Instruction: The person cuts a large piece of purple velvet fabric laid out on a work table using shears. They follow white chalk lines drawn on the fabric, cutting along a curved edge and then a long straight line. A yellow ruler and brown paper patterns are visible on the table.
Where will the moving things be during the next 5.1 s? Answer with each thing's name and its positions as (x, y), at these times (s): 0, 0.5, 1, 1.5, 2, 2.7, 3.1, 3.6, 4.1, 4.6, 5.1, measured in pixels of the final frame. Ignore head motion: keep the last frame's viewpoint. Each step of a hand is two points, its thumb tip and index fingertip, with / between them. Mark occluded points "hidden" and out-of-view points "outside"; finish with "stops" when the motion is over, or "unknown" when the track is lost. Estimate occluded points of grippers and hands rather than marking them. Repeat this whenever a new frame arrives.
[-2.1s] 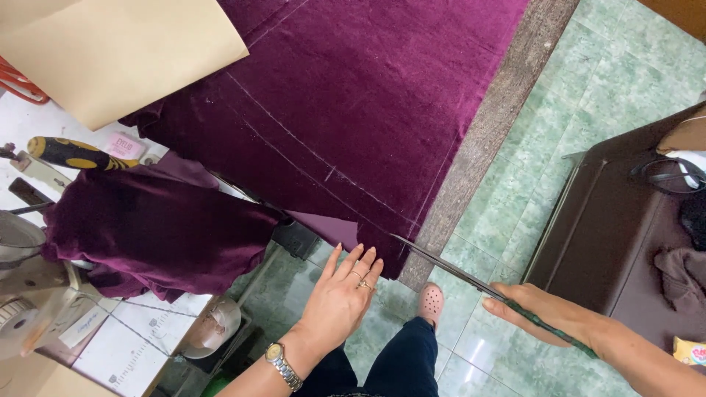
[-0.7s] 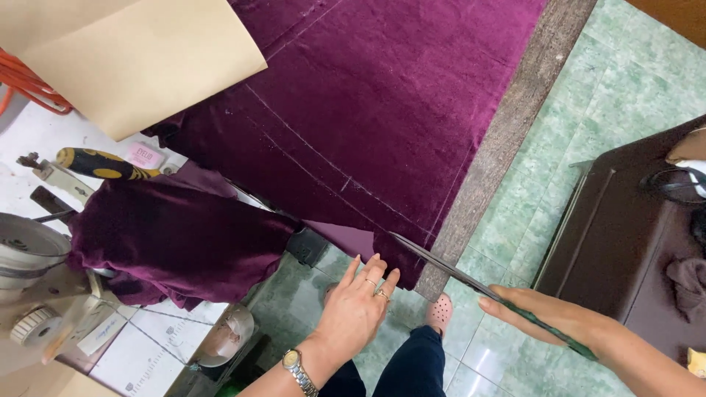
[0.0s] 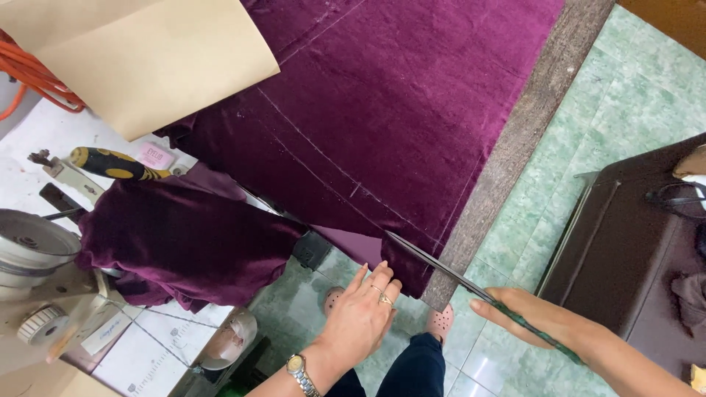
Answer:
green-handled tailor's shears: (477, 291) (459, 280) (459, 279) (440, 267) (441, 262) (428, 252) (406, 238) (409, 241) (390, 232) (366, 216) (360, 211)
left hand: (397, 308)/(399, 284) (352, 264)/(352, 235) (335, 248)/(338, 224) (336, 247)/(337, 223) (337, 244)/(337, 226) (334, 244)/(333, 227) (330, 244)/(323, 228) (327, 245)/(321, 229) stops
right hand: (472, 305)/(491, 311) (454, 291)/(468, 287) (464, 298)/(472, 299) (431, 277)/(455, 295) (433, 274)/(445, 270) (415, 260)/(443, 279) (391, 246)/(422, 261) (392, 247)/(411, 254) (372, 236)/(403, 252) (348, 221)/(381, 238) (341, 216)/(371, 232)

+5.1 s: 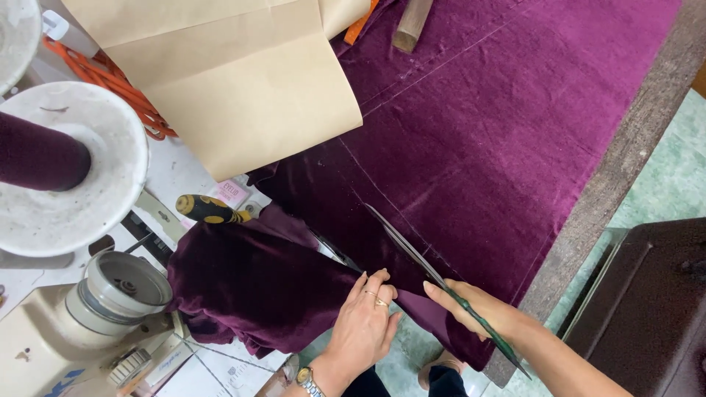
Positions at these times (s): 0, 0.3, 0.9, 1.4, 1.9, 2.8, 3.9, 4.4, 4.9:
green-handled tailor's shears: (441, 283) (442, 282) (425, 264) (424, 264) (409, 248) (399, 237) (386, 224) (373, 213) (369, 214)
left hand: (399, 312)/(395, 296) (400, 313)/(394, 298) (313, 195)/(313, 178) (303, 169)/(298, 145) (309, 172)/(294, 141) (300, 170)/(295, 140) (299, 171)/(288, 132) (299, 173)/(283, 130) (296, 174)/(282, 133)
right hand: (422, 286)/(450, 306) (422, 284)/(457, 301) (405, 264)/(437, 289) (404, 264)/(443, 291) (388, 245)/(416, 271) (375, 231)/(392, 254) (362, 217)/(379, 234) (350, 205)/(369, 235) (345, 204)/(364, 229)

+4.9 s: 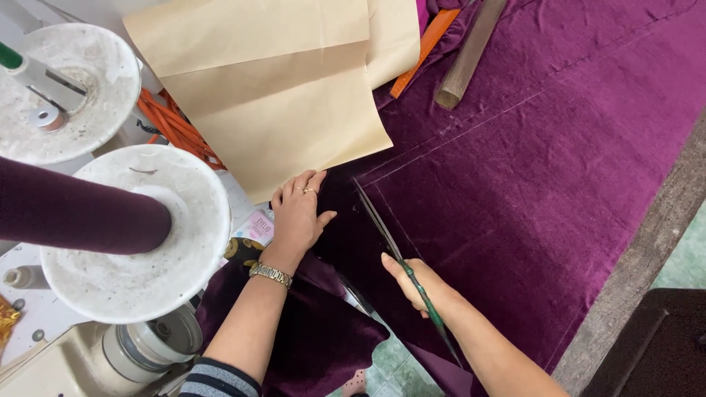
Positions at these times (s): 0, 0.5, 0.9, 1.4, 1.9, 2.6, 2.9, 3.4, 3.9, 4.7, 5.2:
green-handled tailor's shears: (404, 265) (472, 305) (640, 343) outside outside (604, 204) (573, 185) (530, 164) (519, 159) (520, 153) (516, 151)
purple velvet strip: hidden hidden hidden hidden hidden (413, 315) (384, 286) (460, 256) (450, 281) (454, 246) (453, 294)
left hand: (332, 215)/(323, 173) (334, 211)/(326, 173) (371, 217)/(365, 192) (581, 294)/(578, 269) (512, 318)/(498, 309) (414, 318)/(418, 325) (389, 319)/(385, 332) (482, 277)/(482, 291) (466, 331)/(464, 348) (481, 296)/(472, 277) (490, 374)/(473, 339)
right hand: (382, 254)/(395, 278) (456, 309)/(491, 329) (623, 345)/(642, 367) outside outside (611, 226)/(627, 219) (578, 206)/(594, 195) (535, 183)/(552, 171) (518, 176)/(531, 174) (522, 168)/(536, 166) (533, 149)/(532, 165)

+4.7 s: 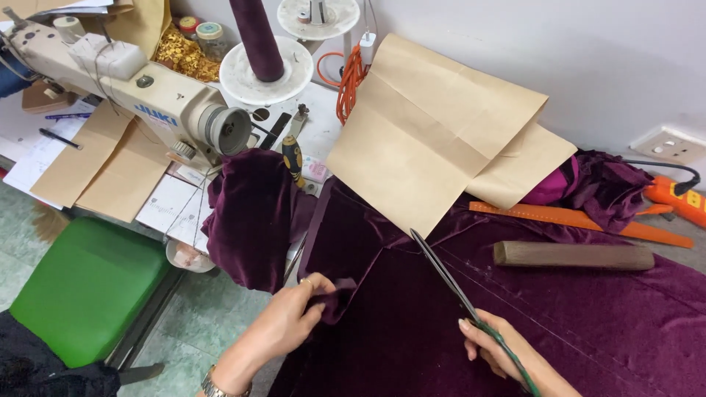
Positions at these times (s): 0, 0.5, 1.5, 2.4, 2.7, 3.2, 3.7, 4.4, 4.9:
green-handled tailor's shears: (472, 315) (468, 306) (434, 255) (390, 245) (391, 250) (385, 248) (380, 250) (475, 344) (522, 368)
purple velvet strip: (347, 270) (313, 294) (312, 308) (299, 314) (301, 318) (297, 326) (281, 340) (315, 302) (478, 378)
left hand: (317, 307)/(330, 297) (260, 344)/(283, 322) (255, 374)/(264, 350) (252, 392)/(268, 379) (253, 395)/(270, 384) outside/(267, 396) outside/(252, 388) (310, 322)/(326, 306) (472, 384)/(489, 339)
right hand: (459, 322)/(471, 340) (477, 317)/(467, 331) (431, 252)/(435, 281) (383, 247)/(399, 267) (383, 250)/(404, 272) (377, 247)/(403, 268) (372, 252)/(398, 264) (450, 363)/(443, 339) (468, 388)/(468, 364)

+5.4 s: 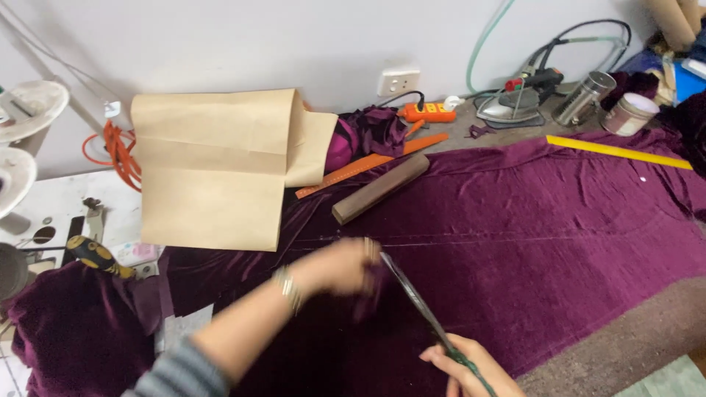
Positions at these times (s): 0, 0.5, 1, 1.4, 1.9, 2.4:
green-handled tailor's shears: (443, 337) (503, 360) (471, 351) (446, 344) (498, 277) (504, 172)
long brown wooden block: (381, 189) (381, 189) (381, 189) (381, 189) (381, 189) (395, 176)
left hand: (368, 283)/(375, 265) (349, 247)/(343, 222) (213, 242)/(203, 242) (228, 221)/(222, 216) (233, 246)/(220, 232) (366, 207)/(364, 188)
right hand: (425, 353)/(420, 358) (482, 369)/(496, 382) unknown

